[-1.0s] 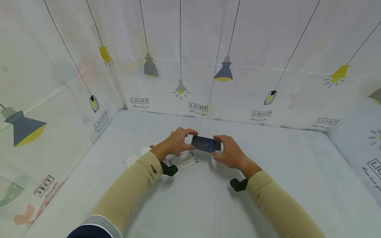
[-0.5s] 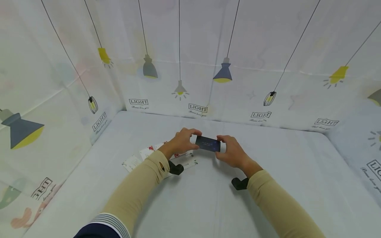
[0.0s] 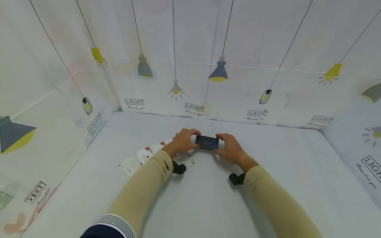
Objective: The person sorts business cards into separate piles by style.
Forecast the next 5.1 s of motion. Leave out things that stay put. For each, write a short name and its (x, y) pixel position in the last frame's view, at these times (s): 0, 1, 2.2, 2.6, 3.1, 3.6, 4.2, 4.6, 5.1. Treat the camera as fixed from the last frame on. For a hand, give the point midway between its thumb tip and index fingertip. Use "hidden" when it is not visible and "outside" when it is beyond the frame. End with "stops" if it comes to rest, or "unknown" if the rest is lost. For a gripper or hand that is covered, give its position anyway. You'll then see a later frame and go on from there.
left hand: (205, 140) (205, 141) (200, 143) (189, 146) (182, 158) (181, 163) stops
right hand: (219, 141) (219, 142) (215, 142) (202, 147) (190, 157) (192, 158) stops

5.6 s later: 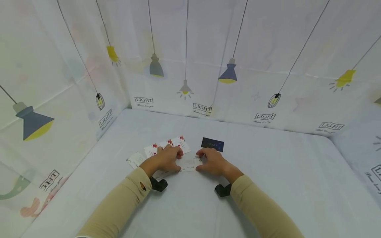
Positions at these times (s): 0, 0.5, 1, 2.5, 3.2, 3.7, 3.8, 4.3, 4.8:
white card with green leaves: (189, 163) (189, 163) (190, 162) (193, 157) (214, 152) (228, 148) (230, 147) (236, 147) (237, 148)
left hand: (187, 162) (187, 163) (187, 162) (194, 157) (212, 151) (225, 147) (226, 146) (231, 147) (231, 147)
right hand: (200, 160) (200, 161) (201, 160) (205, 157) (227, 152) (242, 149) (244, 148) (250, 149) (250, 149)

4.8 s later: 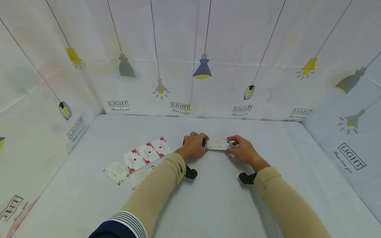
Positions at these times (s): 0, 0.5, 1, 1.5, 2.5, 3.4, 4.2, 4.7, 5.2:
left hand: (213, 143) (212, 143) (213, 143) (212, 142) (194, 150) (152, 170) (146, 177) stops
right hand: (231, 143) (230, 143) (229, 144) (229, 144) (222, 144) (179, 157) (162, 171) (158, 174) (159, 175)

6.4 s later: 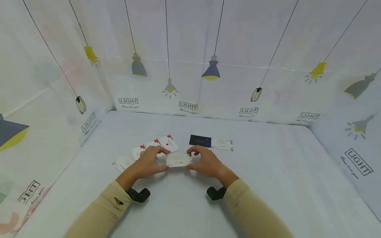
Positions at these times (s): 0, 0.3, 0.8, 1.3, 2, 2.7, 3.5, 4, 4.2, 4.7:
white card with green leaves: (179, 159) (188, 158) (202, 152) (215, 146) (223, 142) stops
left hand: (175, 159) (183, 157) (198, 151) (211, 144) (218, 142) (220, 143) (218, 143) (217, 142) (217, 142) (205, 135)
right hand: (192, 158) (200, 157) (214, 152) (228, 146) (235, 142) stops

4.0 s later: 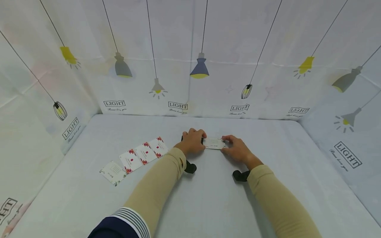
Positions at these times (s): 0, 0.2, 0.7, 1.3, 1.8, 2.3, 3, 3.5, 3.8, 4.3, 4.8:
white card with green leaves: (113, 173) (113, 173) (113, 173) (113, 173) (113, 173) (113, 173) (106, 175) (108, 177) (113, 182) (123, 185) (127, 185)
left hand: (209, 142) (208, 142) (196, 136) (176, 144) (152, 159) (131, 166) (117, 166) (119, 170) (122, 174) (132, 176) (137, 178)
right hand: (226, 143) (226, 143) (226, 142) (213, 145) (191, 155) (168, 163) (146, 170) (144, 172) (140, 174) (141, 179) (146, 178)

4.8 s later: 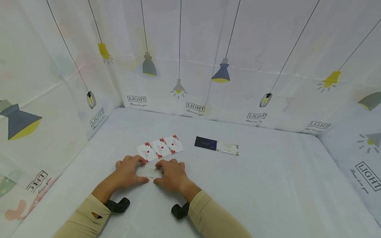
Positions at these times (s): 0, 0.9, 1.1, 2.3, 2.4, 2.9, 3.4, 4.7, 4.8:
white card with green leaves: (149, 173) (155, 175) (156, 175) (158, 182) (158, 181) (159, 179) (160, 175) (192, 155) (196, 153)
left hand: (152, 171) (154, 173) (156, 172) (158, 174) (158, 175) (160, 177) (163, 175) (188, 155) (191, 153)
right hand: (161, 172) (166, 172) (168, 171) (169, 177) (170, 176) (171, 174) (173, 171) (204, 155) (208, 154)

